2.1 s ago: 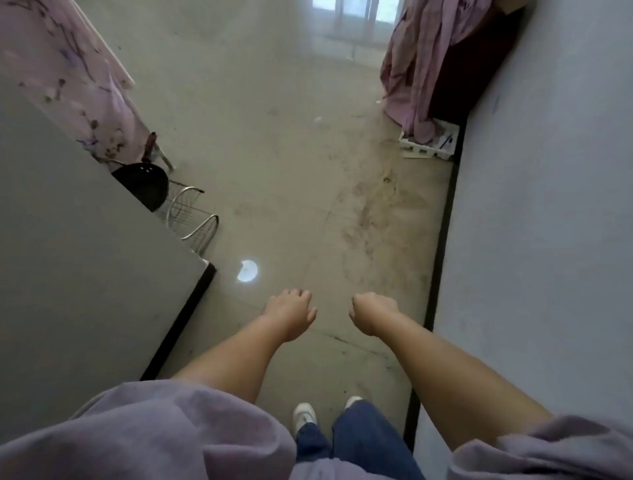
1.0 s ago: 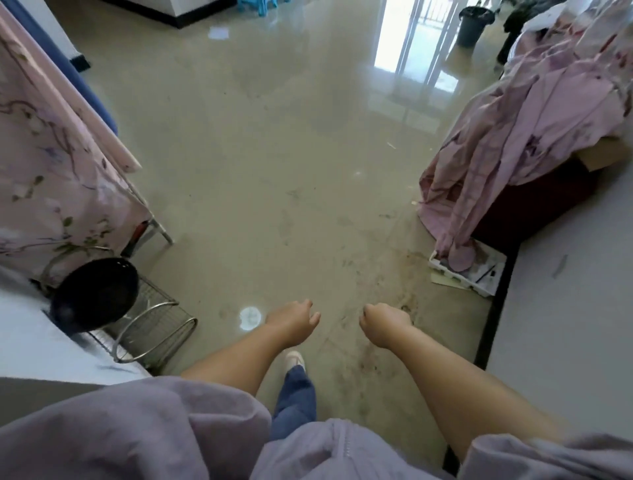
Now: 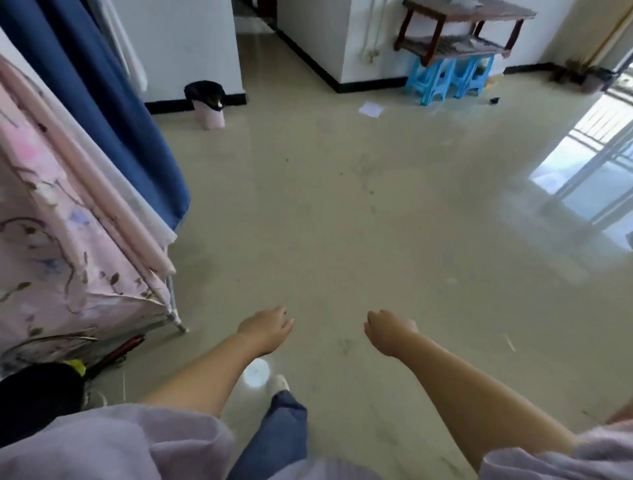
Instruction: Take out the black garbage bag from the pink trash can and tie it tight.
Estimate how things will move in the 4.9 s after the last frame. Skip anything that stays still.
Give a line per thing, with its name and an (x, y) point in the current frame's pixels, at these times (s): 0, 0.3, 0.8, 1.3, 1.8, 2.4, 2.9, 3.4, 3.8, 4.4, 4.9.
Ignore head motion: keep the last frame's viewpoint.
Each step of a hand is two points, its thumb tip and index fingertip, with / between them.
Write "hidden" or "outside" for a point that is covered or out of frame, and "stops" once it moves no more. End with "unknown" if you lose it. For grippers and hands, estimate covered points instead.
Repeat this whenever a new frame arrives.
left hand: (291, 319)/(281, 319) (259, 229)/(251, 234) (250, 141)/(244, 150) (237, 101)/(231, 109) (215, 62)/(210, 70) (200, 47)/(197, 54) (195, 64)/(194, 71) (193, 95)/(192, 102) (194, 96)/(197, 98) (183, 97)/(188, 99) (185, 98)/(189, 101)
right hand: (373, 324)/(371, 323) (328, 228)/(328, 231) (293, 141)/(296, 147) (263, 98)/(266, 104) (238, 63)/(241, 69) (226, 42)/(229, 48) (219, 61)/(222, 67) (218, 90)/(222, 96) stops

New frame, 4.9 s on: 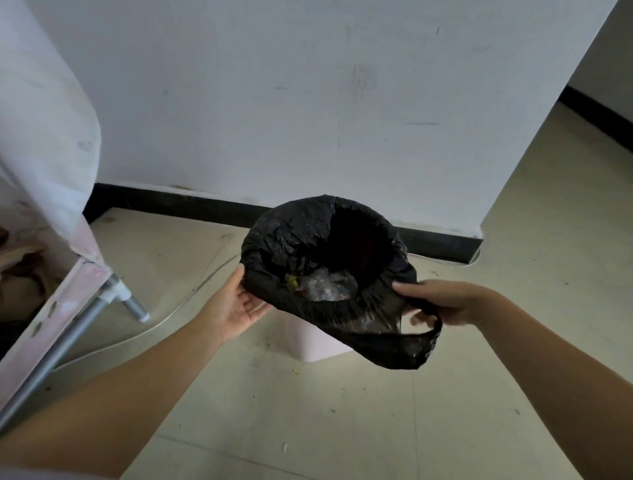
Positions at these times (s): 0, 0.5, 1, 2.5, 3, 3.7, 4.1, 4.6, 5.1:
black garbage bag: (333, 277) (339, 254) (320, 259) (304, 281) (318, 301) (326, 302) (315, 300) (340, 210) (376, 175)
pink trash can: (315, 339) (315, 339) (315, 339) (315, 339) (315, 339) (315, 339) (315, 329) (317, 320) (302, 276)
left hand: (248, 266)/(264, 276) (305, 248)/(307, 253) (290, 247)/(293, 247) (238, 231)/(248, 227) (342, 240)/(355, 255) (333, 265)/(345, 255) (277, 253)/(274, 221) (253, 287)/(251, 285) (280, 236)/(275, 237)
right hand: (390, 289)/(389, 307) (392, 210)/(393, 192) (335, 281)/(351, 285) (326, 288)/(311, 293) (327, 277)/(321, 224) (338, 268)/(336, 222) (338, 260)/(327, 266) (395, 155)/(398, 134) (471, 138)/(467, 123)

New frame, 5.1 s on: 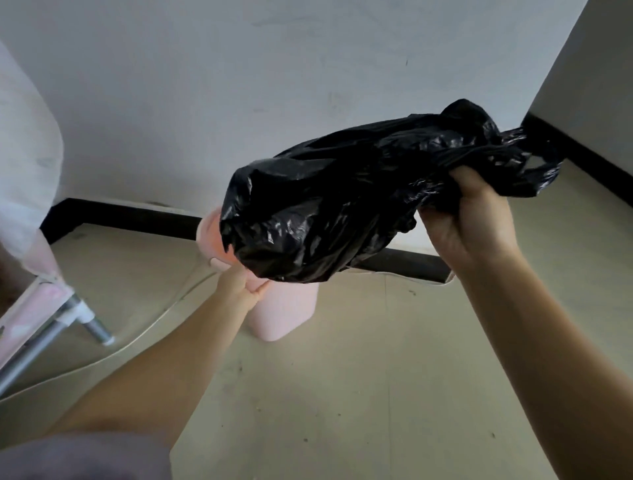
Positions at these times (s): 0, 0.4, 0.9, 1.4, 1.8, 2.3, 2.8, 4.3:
black garbage bag: (341, 198) (352, 373) (345, 375) (336, 357) (312, 365) (315, 358) (318, 362) (309, 402)
pink trash can: (274, 297) (276, 262) (264, 240) stops
left hand: (253, 255)/(248, 256) (255, 256)/(253, 260) (328, 305)/(342, 281) (272, 222)/(284, 216) (337, 249)/(352, 239) (294, 233)/(283, 253) (328, 303)/(333, 297) (193, 350)/(191, 358)
right hand: (428, 166)/(424, 152) (364, 304)/(347, 293) (328, 300)/(323, 296) (358, 210)/(364, 226) (281, 271)/(300, 298) (320, 248)/(321, 272) (325, 247)/(321, 275) (407, 352)/(416, 382)

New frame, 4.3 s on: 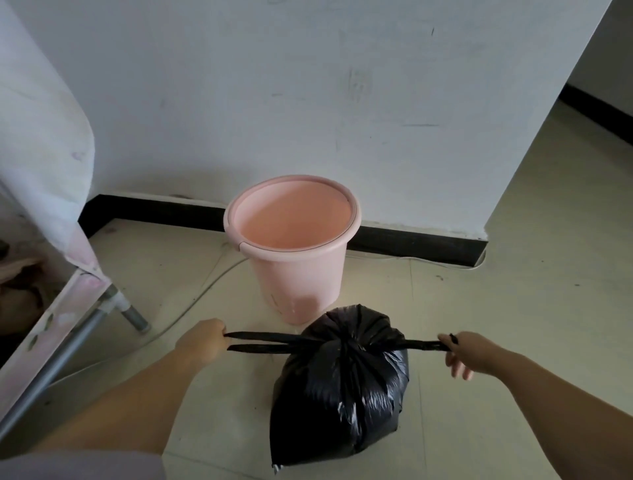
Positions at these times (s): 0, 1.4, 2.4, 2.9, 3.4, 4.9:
black garbage bag: (339, 386) (336, 394) (281, 345) hidden hidden hidden
left hand: (224, 336)/(222, 343) (345, 317)/(332, 331) (322, 198)/(270, 200) unknown
right hand: (438, 337)/(449, 367) (353, 317)/(361, 320) (359, 202)/(378, 230) unknown

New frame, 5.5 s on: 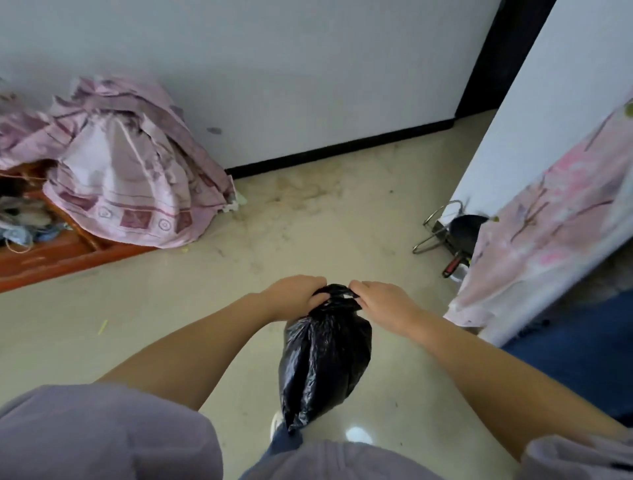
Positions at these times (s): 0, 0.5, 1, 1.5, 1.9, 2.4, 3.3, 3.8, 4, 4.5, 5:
black garbage bag: (324, 356) (338, 221) (370, 154) (387, 113) (432, 97) (456, 83) (465, 96) (444, 126) (442, 133) stops
left hand: (327, 292)/(317, 296) (352, 170)/(344, 173) (380, 111)/(374, 115) (403, 79)/(399, 84) (442, 64)/(437, 65) (467, 54)/(463, 58) (461, 75)/(461, 78) (435, 83)/(431, 86) (435, 82)/(431, 84) (441, 83)/(442, 84) (446, 63)/(442, 67)
right hand: (355, 294)/(354, 290) (369, 177)/(371, 178) (395, 114)/(397, 117) (416, 81)/(416, 84) (453, 66)/(454, 70) (479, 55)/(479, 59) (473, 75)/(471, 78) (454, 109)/(453, 112) (452, 120)/(453, 121) (455, 99)/(452, 99) (453, 65)/(450, 68)

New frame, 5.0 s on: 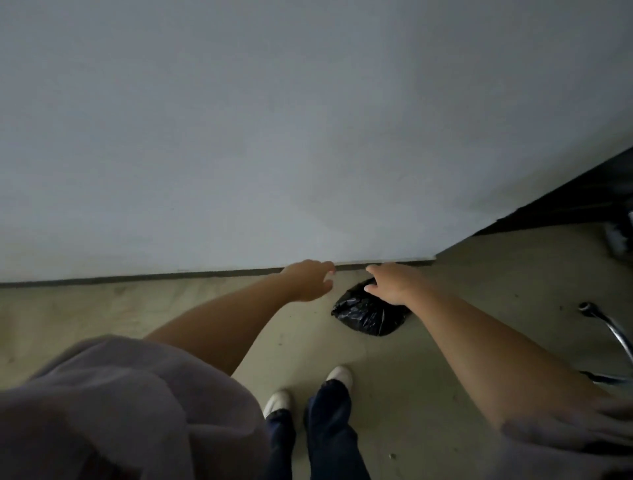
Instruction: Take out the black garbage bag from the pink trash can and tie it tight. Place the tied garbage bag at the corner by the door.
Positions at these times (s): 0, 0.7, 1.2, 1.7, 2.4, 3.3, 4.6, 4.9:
left hand: (330, 280)/(331, 270) (179, 479)/(177, 458) outside outside outside unknown
right hand: (365, 283)/(370, 267) (242, 399)/(256, 374) outside outside outside outside unknown

